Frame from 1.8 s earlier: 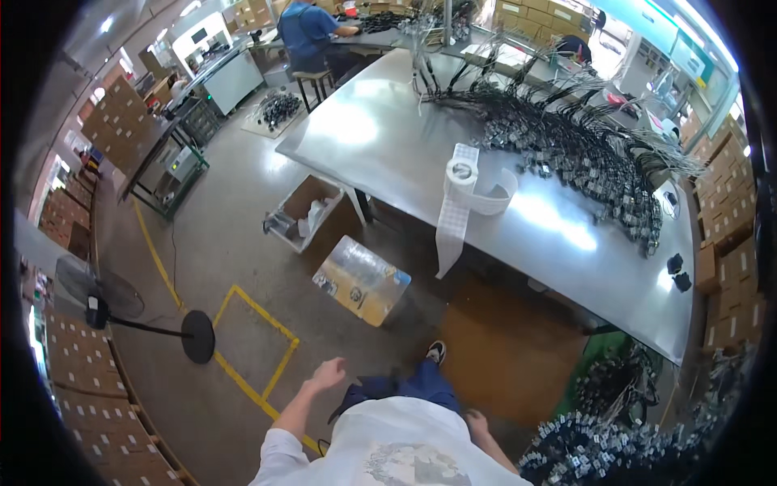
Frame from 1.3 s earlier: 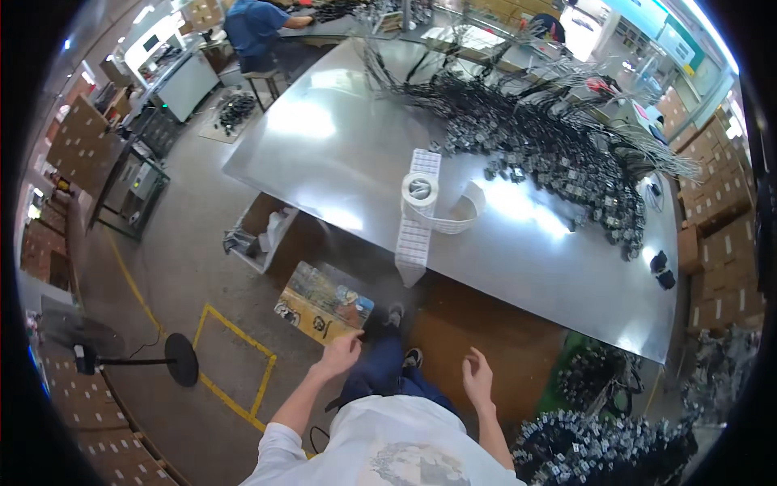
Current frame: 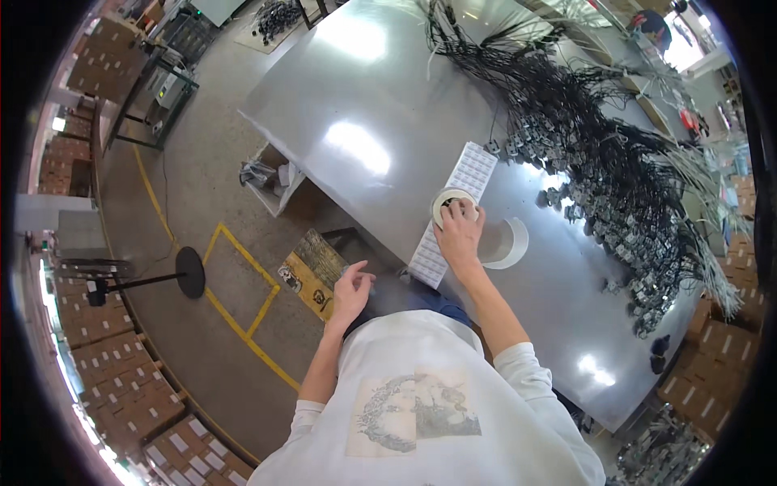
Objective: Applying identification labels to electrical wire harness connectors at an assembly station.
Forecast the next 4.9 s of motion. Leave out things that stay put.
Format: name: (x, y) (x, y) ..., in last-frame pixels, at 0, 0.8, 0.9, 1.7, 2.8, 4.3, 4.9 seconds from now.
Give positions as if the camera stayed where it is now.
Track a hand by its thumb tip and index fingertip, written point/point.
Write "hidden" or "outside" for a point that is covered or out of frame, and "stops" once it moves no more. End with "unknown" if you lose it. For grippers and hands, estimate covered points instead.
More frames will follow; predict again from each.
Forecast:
white label roll: (455, 208) (569, 296) (568, 297) (572, 304) stops
long strip of white labels: (437, 243) (436, 233) (435, 238) (432, 244) (436, 259) (307, 223) (224, 163)
left hand: (367, 275)/(366, 262) (426, 252)/(413, 219) (433, 250)/(418, 214) (444, 244)/(448, 207) (436, 265)/(442, 242) (255, 170)/(268, 164) (103, 80)/(103, 73)
right hand: (441, 224)/(445, 211) (554, 308)/(560, 301) (554, 310)/(562, 302) (502, 300)/(519, 280) (443, 264)/(452, 247) (454, 249)/(457, 240) (457, 252)/(457, 246)

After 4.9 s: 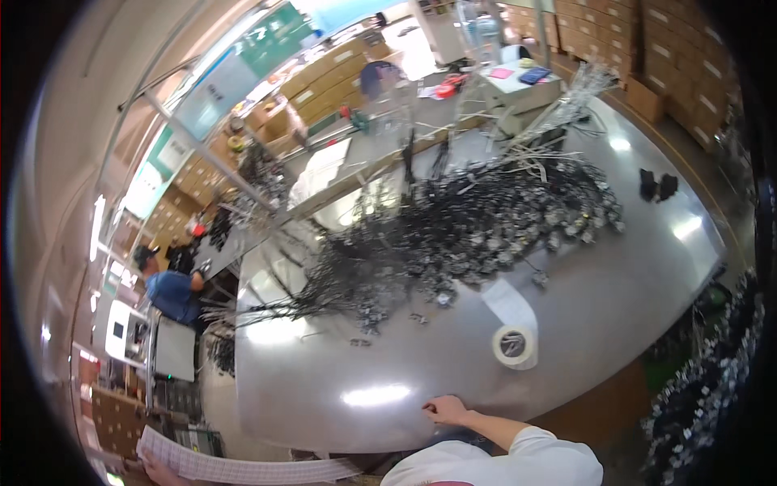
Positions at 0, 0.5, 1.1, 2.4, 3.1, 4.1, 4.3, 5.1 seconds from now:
long strip of white labels: (237, 469) (170, 409) (216, 429) (308, 422) (314, 426) (298, 420) (298, 420) (305, 422)
tied bundle of black wires with metal connectors: hidden hidden hidden hidden hidden (296, 305) (304, 307) (238, 336)
left hand: (144, 447)/(141, 443) (134, 404)/(131, 399) (163, 396)/(155, 389) (284, 393)/(289, 391) (302, 408)/(304, 404) (290, 402)/(287, 401) stops
right hand: (424, 410)/(425, 405) (419, 412)/(418, 409) (421, 414)/(419, 408) (383, 397)/(385, 387) (378, 399)/(386, 393) (285, 314)/(294, 288) (292, 310)/(302, 301) (220, 304)/(225, 319)

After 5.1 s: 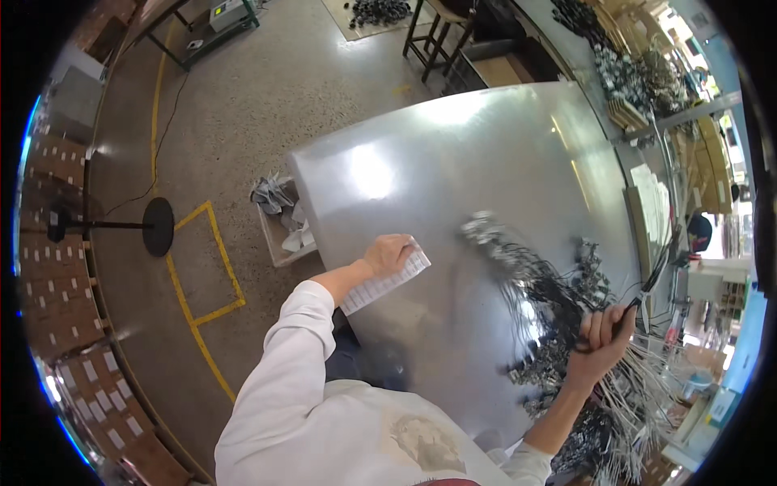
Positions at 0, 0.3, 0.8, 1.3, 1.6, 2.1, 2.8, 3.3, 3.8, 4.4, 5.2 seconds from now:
long strip of white labels: (384, 279) (359, 301) (314, 295) (308, 299) (318, 295) (326, 297) (372, 311) (380, 316) (395, 328) (382, 323) (369, 314)
tied bundle of black wires with metal connectors: (583, 326) (545, 386) (464, 392) (502, 400) (484, 385) (495, 416) (504, 462) (473, 406) (493, 432) (489, 409) (500, 455)
left hand: (409, 249)/(409, 243) (388, 264)/(387, 257) (300, 280)/(298, 277) (296, 285)/(294, 281) (307, 280)/(306, 275) (317, 283)/(315, 280) (372, 292)/(373, 282) (385, 296)/(386, 291) (408, 308)/(408, 299) (394, 305)/(394, 294) (369, 293)/(368, 285)
right hand: (639, 309)/(617, 322) (622, 343)/(603, 368) (434, 402)/(440, 391) (487, 395)/(500, 385) (471, 381)/(473, 376) (497, 415)/(481, 401) (528, 484)/(531, 476) (495, 424)/(490, 418) (512, 450)/(512, 442) (501, 422)/(504, 413) (515, 451)/(499, 443)

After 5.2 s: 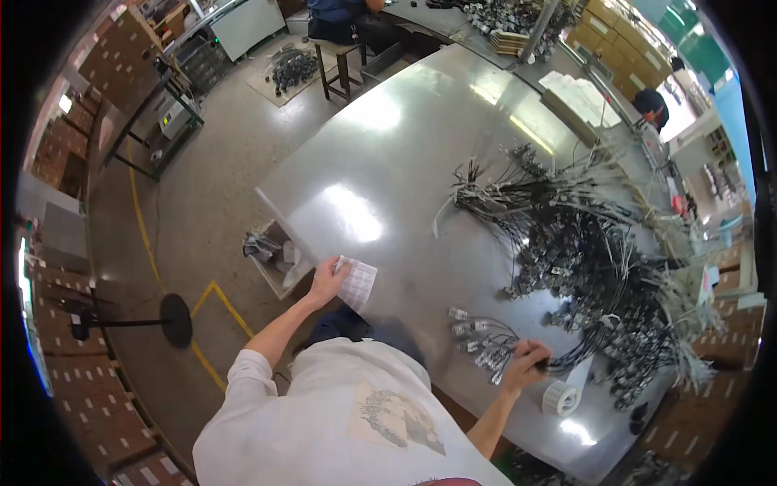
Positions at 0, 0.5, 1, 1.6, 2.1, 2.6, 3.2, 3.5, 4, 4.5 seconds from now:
long strip of white labels: (356, 284) (357, 274) (360, 273) (408, 251) (432, 236) (440, 223) (376, 241) (365, 256) (318, 256) (302, 266)
tied bundle of black wires with metal connectors: (534, 360) (476, 359) (484, 354) (519, 381) (562, 341) (582, 306) (556, 372) (547, 394) (458, 304) (471, 252)
tied bundle of black wires with metal connectors: (476, 202) (476, 202) (476, 202) (484, 193) (499, 181) (493, 164) (487, 182) stops
left hand: (347, 265)/(346, 261) (352, 253)/(353, 252) (361, 252)/(360, 251) (473, 210)/(473, 205) (500, 186)/(501, 186) (501, 173)/(497, 173) (400, 195)/(400, 200) (381, 215)/(377, 220) (314, 229)/(317, 233) (293, 246)/(296, 252)
right hand: (547, 346)/(526, 348) (574, 385)/(517, 390) (564, 411)/(529, 389) (553, 411)/(510, 403) (562, 364)/(521, 368) (586, 335)/(545, 346) (558, 374)/(514, 380) (537, 404)/(494, 394) (454, 299)/(418, 315) (488, 241)/(480, 240)

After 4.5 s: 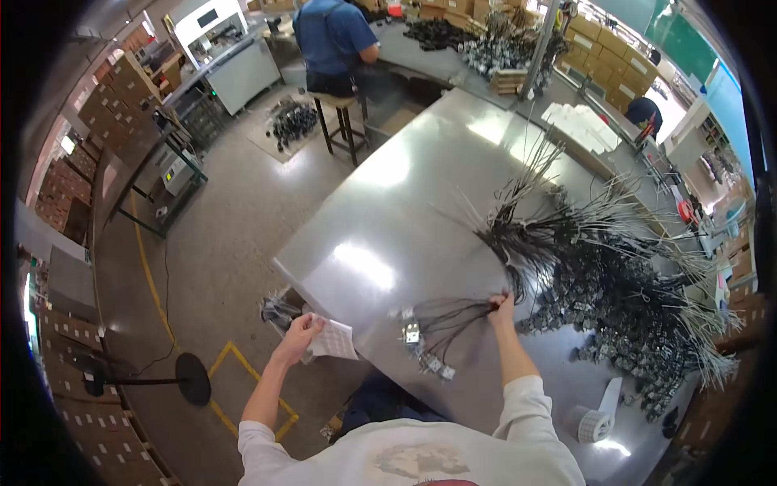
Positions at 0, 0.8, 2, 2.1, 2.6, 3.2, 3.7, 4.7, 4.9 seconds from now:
long strip of white labels: (333, 339) (314, 349) (300, 395) (316, 396) (387, 374) (374, 357) (373, 353) (388, 371) (382, 373)
tied bundle of black wires with metal connectors: (495, 303) (477, 305) (477, 305) (477, 305) (487, 302) (483, 305) (485, 310) (467, 316) (467, 316)
left hand: (322, 320)/(325, 325) (327, 345)/(324, 341) (318, 396)/(313, 388) (333, 388)/(329, 383) (408, 360)/(411, 351) (395, 343)/(394, 339) (395, 342)/(394, 338) (411, 379)/(412, 371) (400, 372)/(397, 365)
right hand: (510, 289)/(502, 290) (458, 364)/(468, 347) (428, 392)/(442, 380) (423, 374)/(440, 359) (413, 347)/(430, 323) (479, 384)/(486, 368) (484, 380)/(498, 362) (425, 375)/(434, 358) (421, 368)/(432, 352)

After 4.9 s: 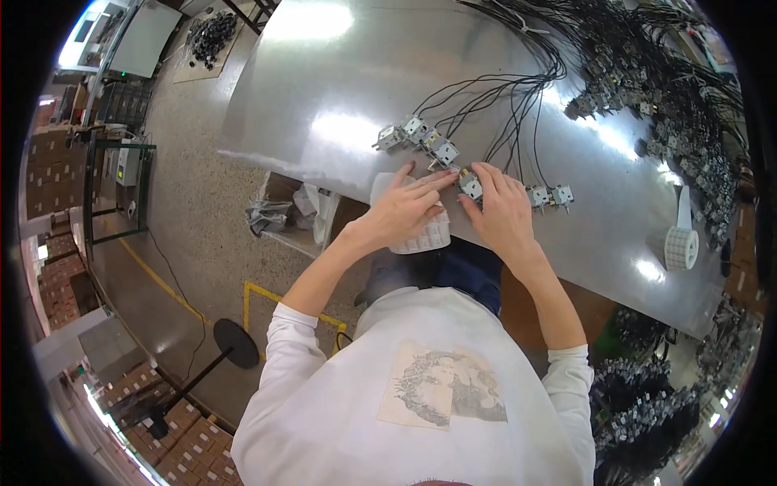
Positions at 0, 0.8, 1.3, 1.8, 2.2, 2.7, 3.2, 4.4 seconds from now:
long strip of white labels: (415, 225) (402, 204) (407, 205) (412, 212) (406, 197) (454, 211) (467, 245) (463, 230)
tied bundle of black wires with metal connectors: (512, 90) (508, 76) (504, 71) (503, 74) (499, 94) stops
left hand: (441, 214)/(432, 205) (405, 176)/(410, 170) (404, 172)/(423, 148) (412, 183)/(418, 171) (395, 174)/(398, 166) (454, 178)/(456, 176) (466, 223)/(456, 225) (466, 222)/(463, 216)
right hand: (469, 198)/(477, 167) (432, 186)/(436, 153) (434, 192)/(428, 162) (502, 165)/(510, 138) (477, 175)/(492, 150) (470, 213)/(482, 184) (482, 243)/(483, 229) (481, 236)/(507, 202)

